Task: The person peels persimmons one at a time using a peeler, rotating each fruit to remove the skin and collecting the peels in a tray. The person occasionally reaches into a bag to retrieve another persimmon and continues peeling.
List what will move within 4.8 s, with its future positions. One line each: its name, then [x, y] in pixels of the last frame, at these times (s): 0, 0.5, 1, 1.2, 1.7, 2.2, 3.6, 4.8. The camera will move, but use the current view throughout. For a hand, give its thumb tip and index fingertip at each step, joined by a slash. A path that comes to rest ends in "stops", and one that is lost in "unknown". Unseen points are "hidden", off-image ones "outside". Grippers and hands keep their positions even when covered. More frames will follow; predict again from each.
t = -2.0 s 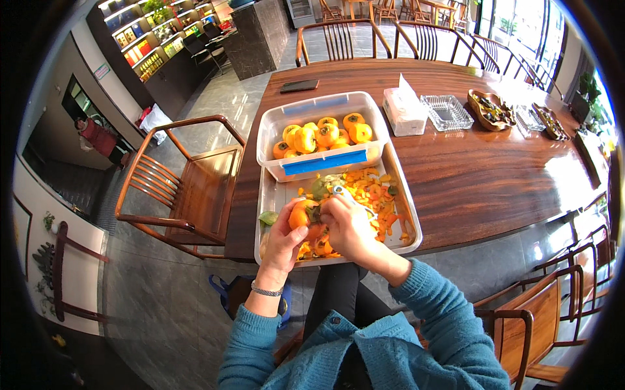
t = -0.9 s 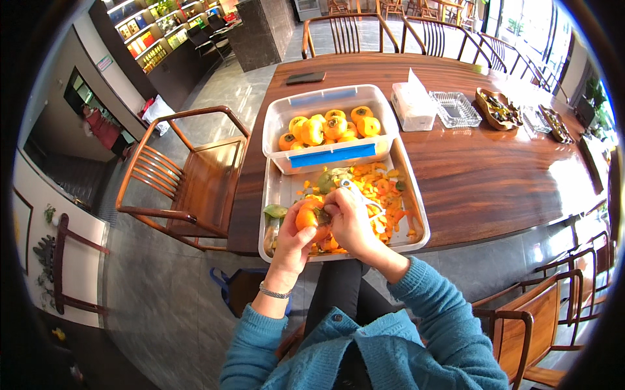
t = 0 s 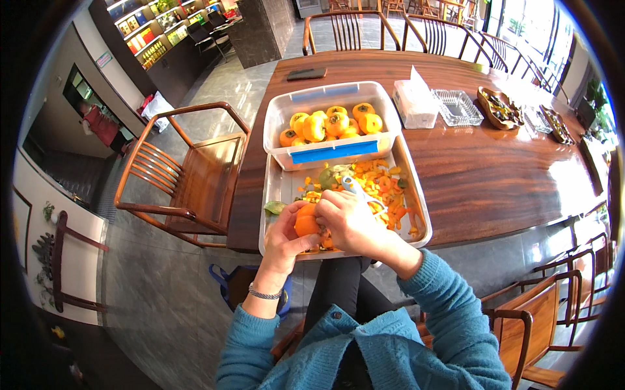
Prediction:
orange persimmon: [310, 221] [306, 218] [296, 209] [305, 216] [306, 210] [312, 213] [315, 206] [322, 226]
blue and white peeler: [357, 192] [353, 186] [358, 192] [354, 186] [356, 190] [354, 185] [366, 180] [347, 176]
left hand: [317, 237]/[308, 204] [307, 235]/[302, 198] [304, 229]/[286, 192] [310, 236]/[295, 198] [312, 228]/[297, 195] [328, 233]/[306, 195] [309, 209]/[311, 188] [305, 247]/[321, 208]
right hand: [325, 221]/[326, 215] [330, 212]/[332, 204] [330, 215]/[332, 210] [327, 211]/[327, 205] [336, 210]/[337, 206] [325, 208]/[331, 207] [359, 188]/[350, 183] [345, 176]/[340, 173]

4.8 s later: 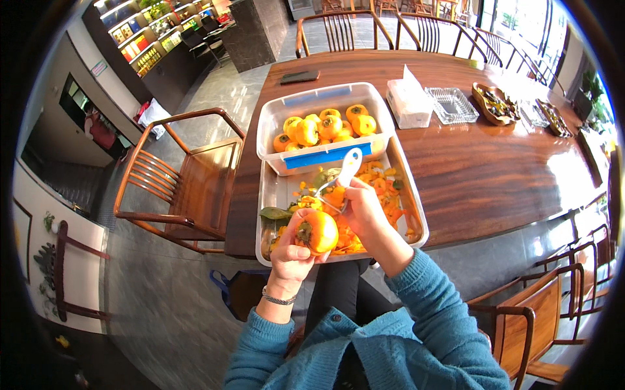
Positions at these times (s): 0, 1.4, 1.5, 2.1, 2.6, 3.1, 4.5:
orange persimmon: [316, 231] [321, 218] [322, 218] [312, 219] [316, 222] [319, 217] [316, 214]
blue and white peeler: [341, 179] [343, 182] [343, 182] [348, 157] [344, 175] [335, 182] [348, 175]
left hand: [300, 253]/[315, 213] [307, 209]/[316, 198] [308, 211]/[315, 199] [299, 224]/[311, 198] [301, 217]/[314, 200] [305, 209]/[316, 195] [301, 206]/[313, 196]
right hand: [339, 180]/[334, 177] [337, 189]/[331, 183] [337, 189]/[332, 183] [343, 169]/[342, 166] [339, 184]/[336, 179] [331, 197]/[325, 187] [341, 187]/[337, 182]

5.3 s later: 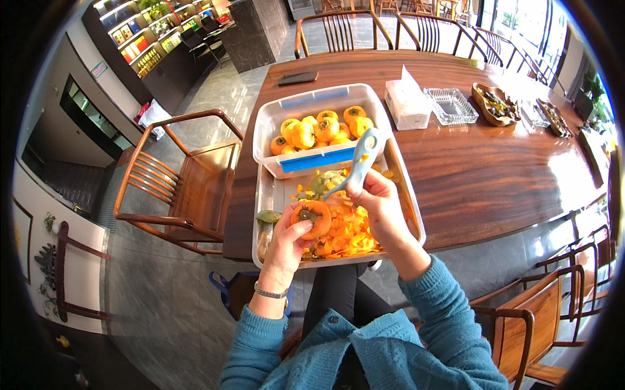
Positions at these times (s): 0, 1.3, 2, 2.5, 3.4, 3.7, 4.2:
blue and white peeler: [356, 171] [334, 186] [329, 187] [349, 182] [359, 168] [341, 185] [351, 179]
right hand: [345, 187]/[341, 178] [328, 202]/[323, 194] [327, 197]/[322, 191] [342, 195]/[339, 188] [347, 175]/[344, 168] [336, 196]/[332, 188] [347, 194]/[353, 189]

